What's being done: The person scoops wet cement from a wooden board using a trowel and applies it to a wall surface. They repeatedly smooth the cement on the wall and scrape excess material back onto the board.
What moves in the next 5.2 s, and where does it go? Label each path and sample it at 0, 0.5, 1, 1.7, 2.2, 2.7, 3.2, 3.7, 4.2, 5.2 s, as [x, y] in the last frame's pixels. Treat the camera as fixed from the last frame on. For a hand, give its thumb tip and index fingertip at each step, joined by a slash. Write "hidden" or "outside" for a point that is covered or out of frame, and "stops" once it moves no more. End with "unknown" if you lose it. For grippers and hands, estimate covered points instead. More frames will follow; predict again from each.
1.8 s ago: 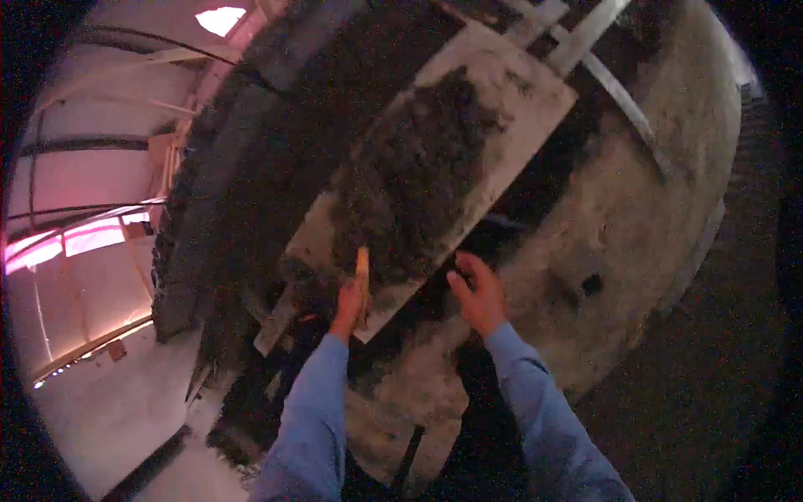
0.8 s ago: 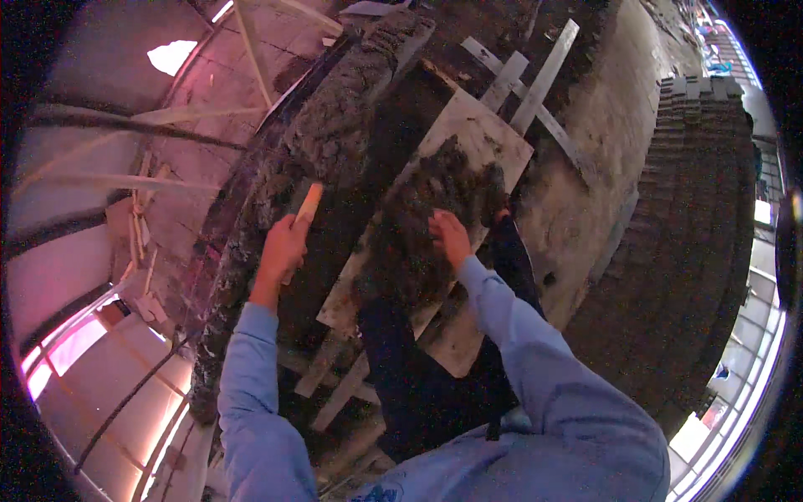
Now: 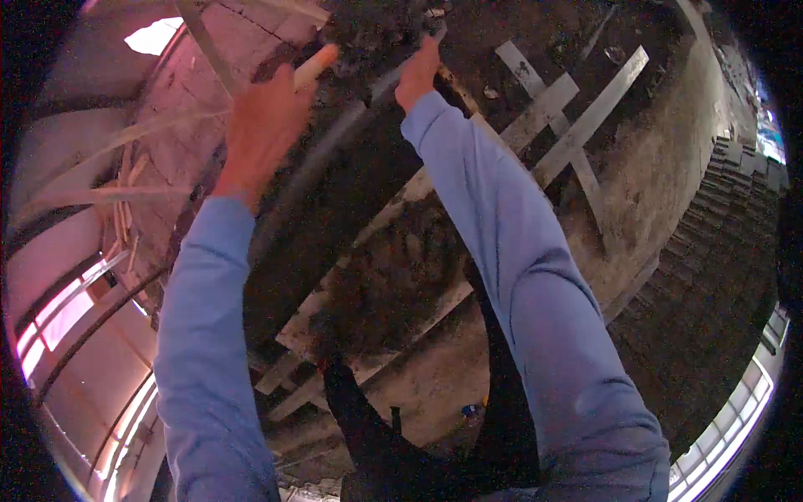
trowel with orange wooden handle: [329, 54] [270, 147] [296, 101] [289, 92] [264, 136] [280, 282] [294, 309] [400, 246] [395, 286] [355, 89]
left hand: [309, 85]/[287, 82] [257, 188]/[236, 182] [280, 139]/[255, 139] [282, 141]/[255, 140] [256, 173]/[236, 176] [272, 311]/[263, 309] [292, 332]/[284, 330] [400, 264]/[386, 259] [388, 309]/[383, 314] [331, 115]/[335, 93]
right hand: [423, 31]/[410, 29] [438, 67]/[432, 63] [480, 172]/[471, 169] [487, 243]/[476, 237] [474, 218]/[463, 212] [566, 307]/[552, 286] [447, 346]/[445, 330] [476, 324]/[469, 313] [479, 248]/[474, 238] [439, 75]/[429, 78]

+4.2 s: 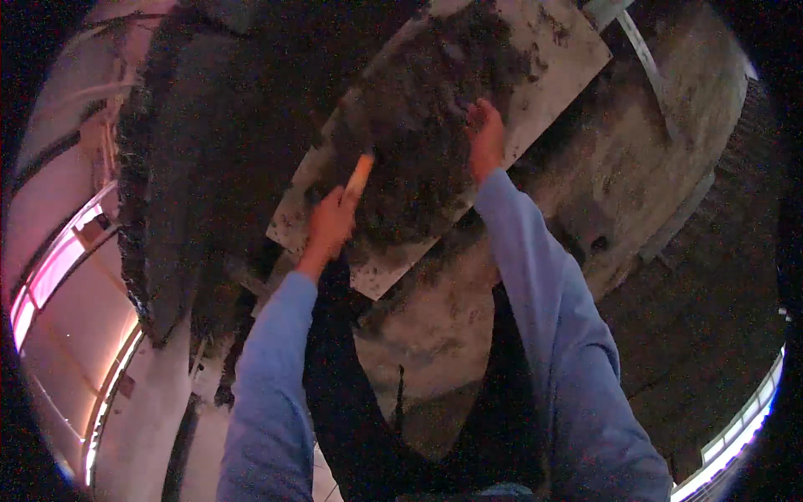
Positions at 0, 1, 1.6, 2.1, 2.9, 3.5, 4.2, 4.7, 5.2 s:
trowel with orange wooden handle: [366, 161] outside hidden hidden [289, 105] [346, 102] [297, 118] [388, 110] [355, 179]
left hand: [353, 192]/[350, 202] outside outside outside [292, 140]/[280, 144] [332, 131]/[315, 127] [291, 144]/[284, 144] [386, 123]/[377, 135] [354, 203]/[348, 196]
right hand: [485, 103]/[479, 95] outside outside outside [521, 162]/[507, 157] [498, 227]/[491, 215] [404, 245]/[402, 237] [462, 245]/[458, 236] [449, 189]/[445, 175]

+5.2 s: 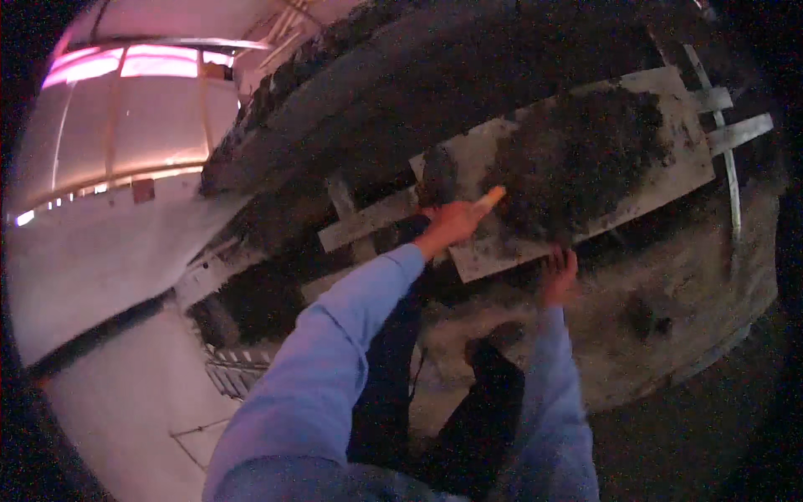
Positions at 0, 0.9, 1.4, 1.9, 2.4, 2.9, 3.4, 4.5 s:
trowel with orange wooden handle: [499, 192] [222, 221] [191, 188] [169, 197] [196, 201] [324, 272] [544, 271] [377, 349]
left hand: [487, 210]/[475, 203] [211, 241]/[218, 246] [187, 207]/[184, 205] [168, 223]/[164, 222] [192, 225]/[190, 222] [311, 303]/[310, 304] [550, 281]/[540, 296] [366, 363]/[366, 354]
right hand: [568, 256]/[565, 245] [243, 177]/[232, 170] [213, 158]/[211, 151] [224, 156]/[219, 152] [346, 240]/[352, 241] [414, 357]/[410, 353] [486, 399]/[481, 385] [406, 472]/[408, 455]

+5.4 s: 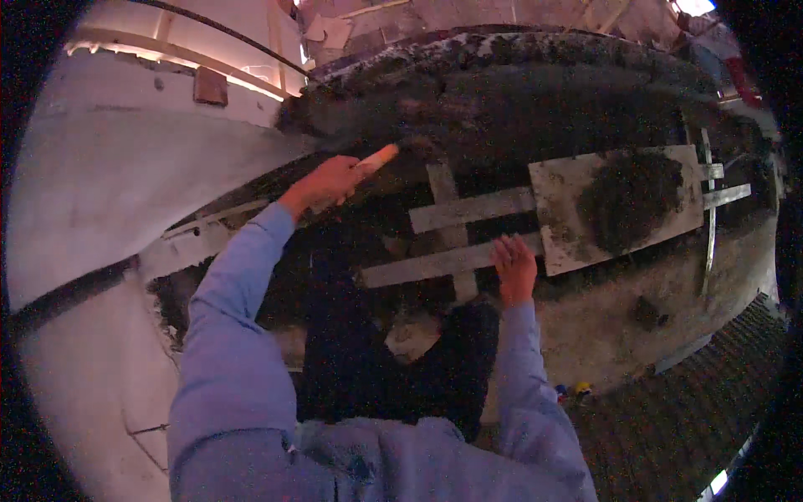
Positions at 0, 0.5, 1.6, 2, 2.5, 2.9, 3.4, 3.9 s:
trowel with orange wooden handle: [391, 151] [273, 163] [324, 102] [302, 124] [282, 150] [290, 145] stops
left hand: [375, 165]/[361, 183] [256, 181]/[254, 194] [310, 122]/[296, 121] [290, 146]/[281, 145] [277, 174]/[266, 177] [275, 174]/[265, 169] stops
right hand: [526, 246]/[515, 236] [372, 147]/[363, 146] [393, 136]/[385, 135] [396, 134]/[391, 134] [386, 131]/[379, 131] [431, 207]/[422, 207] [461, 273]/[454, 269] [447, 291]/[446, 289]

